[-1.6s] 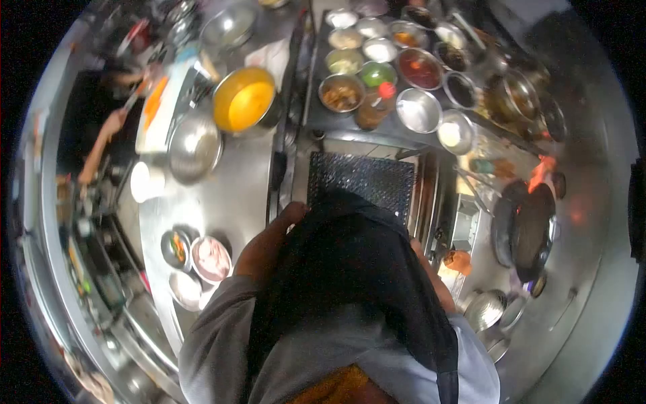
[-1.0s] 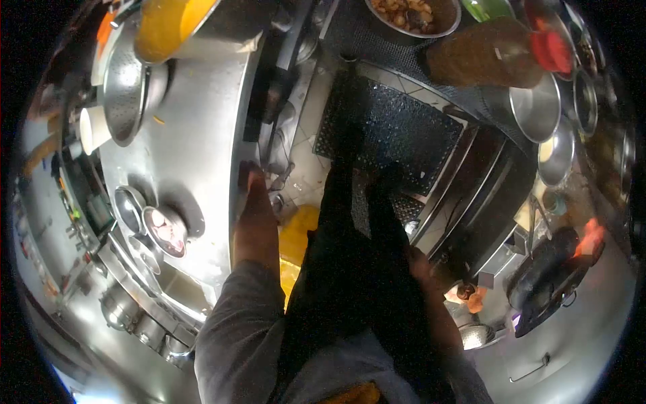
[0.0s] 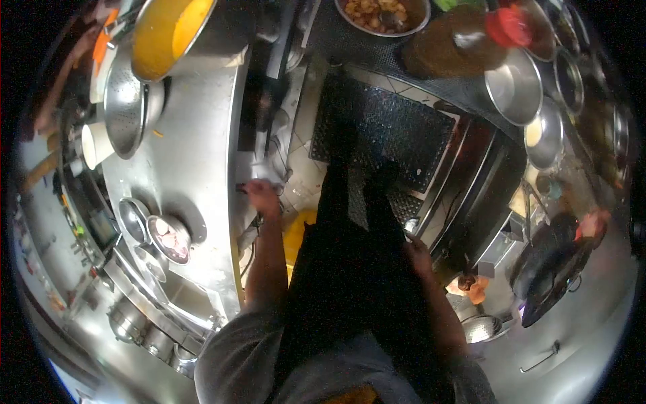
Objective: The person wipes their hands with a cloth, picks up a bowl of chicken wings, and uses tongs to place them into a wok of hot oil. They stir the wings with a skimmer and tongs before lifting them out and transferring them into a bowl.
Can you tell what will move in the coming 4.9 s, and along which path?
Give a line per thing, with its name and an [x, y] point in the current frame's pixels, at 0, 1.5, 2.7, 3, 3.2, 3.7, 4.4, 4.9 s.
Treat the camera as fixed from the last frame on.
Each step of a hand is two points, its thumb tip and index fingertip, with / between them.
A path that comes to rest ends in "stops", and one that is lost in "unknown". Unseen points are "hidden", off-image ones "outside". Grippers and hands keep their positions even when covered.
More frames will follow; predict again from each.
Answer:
white paper towel: hidden hidden outside outside outside [310, 374] [269, 340] hidden

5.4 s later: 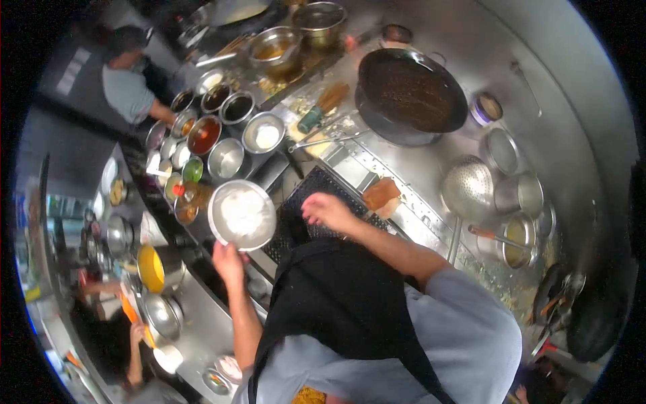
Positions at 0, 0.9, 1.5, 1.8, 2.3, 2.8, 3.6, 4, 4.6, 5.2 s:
steel bowl of white floured pieces: [242, 215] [316, 147] [355, 164] stops
metal tongs: [325, 136] [325, 136] [325, 136] [325, 136] [325, 136] [324, 137] [328, 140] [273, 128] [218, 266] [187, 335]
ladle with wooden handle: [500, 238] [500, 238] [500, 238] [516, 235] [532, 150] [509, 259] hidden hidden hidden hidden
left hand: [230, 243]/[230, 234] [292, 148]/[298, 148] [338, 157]/[338, 157] [319, 160]/[319, 157] [294, 188]/[296, 186] [299, 154]/[299, 147] [304, 144]/[305, 140] [253, 191]/[237, 166] [239, 306]/[232, 297] [214, 366]/[206, 364]
right hand: [311, 203]/[308, 204] [384, 148]/[381, 151] [472, 233]/[466, 235] [501, 217]/[498, 219] [519, 171]/[517, 176] [489, 260]/[489, 260] [417, 217]/[425, 211] [346, 198]/[346, 192] [328, 232]/[327, 232] [231, 351]/[234, 350]

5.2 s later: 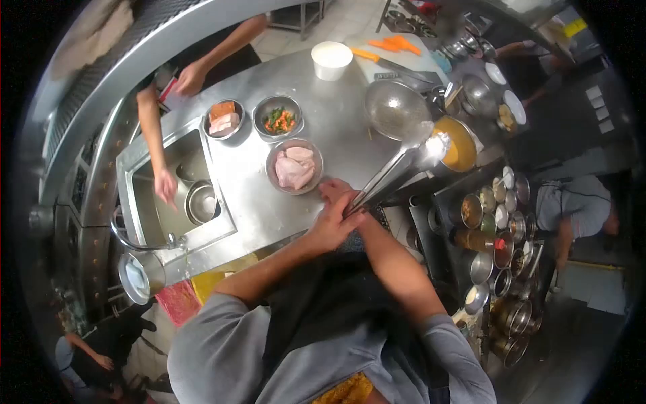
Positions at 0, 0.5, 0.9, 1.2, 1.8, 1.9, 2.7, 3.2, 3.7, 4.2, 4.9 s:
steel bowl for chicken wings: [295, 167] [394, 213] [437, 361] [413, 402] outside outside outside outside outside outside outside
metal tongs: [394, 172] [442, 197] [456, 303] [437, 364] [446, 387] [452, 387] [465, 384] [429, 402] [435, 402] [457, 385] [411, 403]
left hand: [362, 217]/[358, 191] [417, 207]/[422, 191] [454, 297]/[469, 290] [450, 367]/[462, 374] [463, 395]/[467, 399] [470, 396]/[473, 400] [476, 383]/[479, 383] outside outside [467, 387]/[472, 385] outside
right hand: [324, 182]/[321, 182] [408, 225]/[405, 223] [422, 374]/[421, 371] outside outside outside outside outside outside outside outside

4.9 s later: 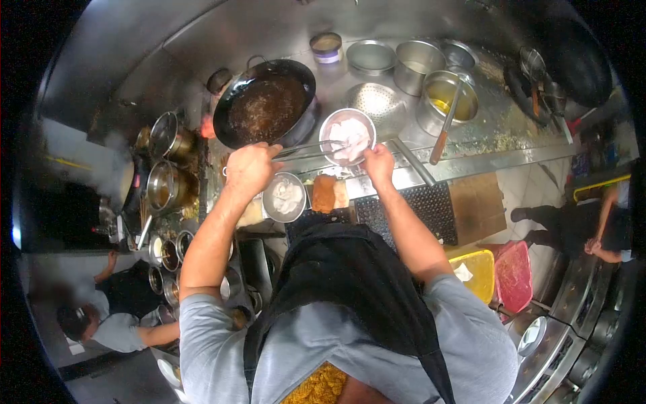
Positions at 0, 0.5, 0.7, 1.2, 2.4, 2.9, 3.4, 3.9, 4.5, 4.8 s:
steel bowl for chicken wings: [347, 137] [343, 137] [344, 139] [340, 137] [344, 138] [342, 135] [331, 133] [335, 136] [333, 135] [338, 136]
metal tongs: [308, 150] [248, 124] [248, 124] [313, 155] [273, 120] [297, 151] [234, 126] [224, 122] [290, 149] [251, 109]
left hand: [279, 163]/[277, 149] [230, 138]/[223, 130] [238, 140]/[230, 133] [289, 165]/[286, 150] [248, 136]/[240, 125] [276, 160]/[270, 150] [215, 146]/[208, 139] [219, 139]/[211, 133] [267, 163]/[263, 148] [237, 125]/[229, 118]
right hand: [367, 150]/[367, 153] [362, 149]/[360, 150] [363, 151]/[361, 152] [358, 149]/[360, 155] [362, 151]/[363, 156] [356, 150]/[356, 153] [347, 147]/[348, 150] [354, 150]/[353, 152] stops

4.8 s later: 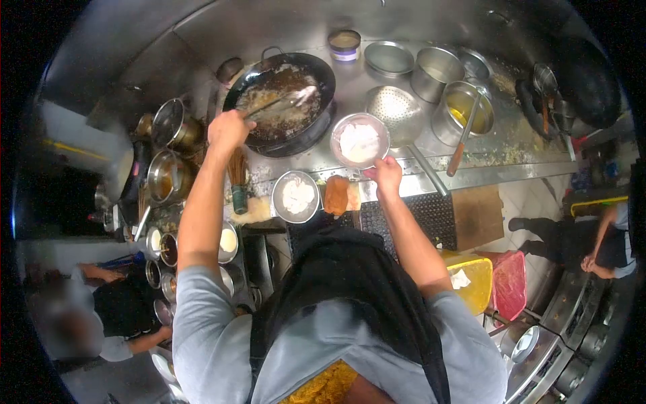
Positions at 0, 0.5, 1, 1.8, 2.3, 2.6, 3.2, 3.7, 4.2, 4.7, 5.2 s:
steel bowl for chicken wings: [360, 140] [367, 140] [359, 138] [351, 140] [353, 140] [353, 139] [344, 131] [349, 130] [361, 132] [370, 130] [373, 132]
metal tongs: [273, 104] [266, 96] [331, 139] [316, 147] [322, 144] [319, 142] [316, 129] [316, 130] [282, 89] [339, 123] [366, 142]
left hand: [257, 120]/[247, 112] [250, 115]/[239, 104] [306, 147]/[300, 136] [293, 159]/[287, 147] [295, 158]/[294, 142] [290, 156]/[288, 140] [290, 152]/[289, 134] [286, 148]/[287, 130] [264, 100]/[256, 97] [308, 146]/[300, 134] [324, 158]/[319, 143]
right hand: [375, 158]/[375, 160] [383, 157]/[382, 159] [374, 153]/[375, 155] [370, 155]/[368, 156] [370, 155]/[370, 159] [370, 154]/[370, 157] [362, 147]/[363, 153] [366, 145]/[366, 148] [377, 148]/[378, 151] [381, 148]/[381, 151] [386, 150]/[387, 154]

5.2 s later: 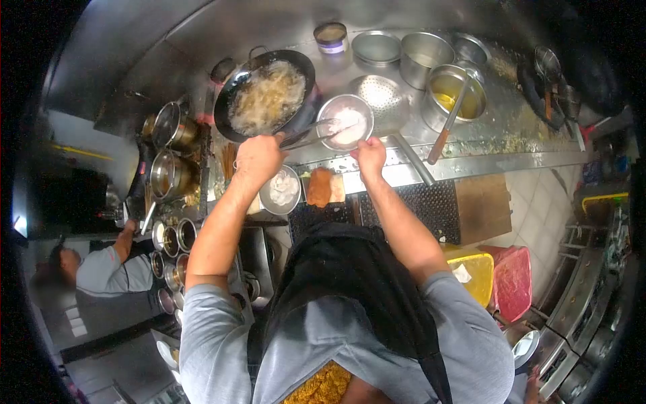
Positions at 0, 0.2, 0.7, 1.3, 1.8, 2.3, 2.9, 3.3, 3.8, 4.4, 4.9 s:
steel bowl for chicken wings: [345, 122] [339, 126] [317, 124] [401, 225] [440, 389] hidden hidden hidden hidden hidden hidden
metal tongs: [308, 133] [305, 135] [232, 116] [224, 93] [240, 158] [236, 231] [231, 210] [242, 192] [235, 198] stops
round mesh strainer: [167, 124] [167, 124] [167, 124] [167, 124] [167, 124] [167, 124] [167, 124] [167, 124] [167, 124] [198, 99] [172, 125]
left hand: [286, 151]/[282, 137] [283, 152]/[279, 137] [218, 133]/[216, 121] [221, 109]/[212, 102] [243, 180]/[247, 178] [254, 240]/[257, 241] [245, 213]/[248, 217] [246, 204]/[236, 195] [157, 179]/[162, 172] [186, 123]/[186, 115] [165, 178]/[166, 173]
right hand: [360, 140]/[361, 144] [355, 143]/[356, 147] [332, 141]/[333, 143] [401, 257]/[403, 253] [435, 395]/[430, 399] [393, 301]/[399, 295] [252, 255]/[256, 254] [330, 245]/[333, 246] [376, 265]/[380, 267] [366, 280]/[370, 281] [378, 267]/[383, 267]

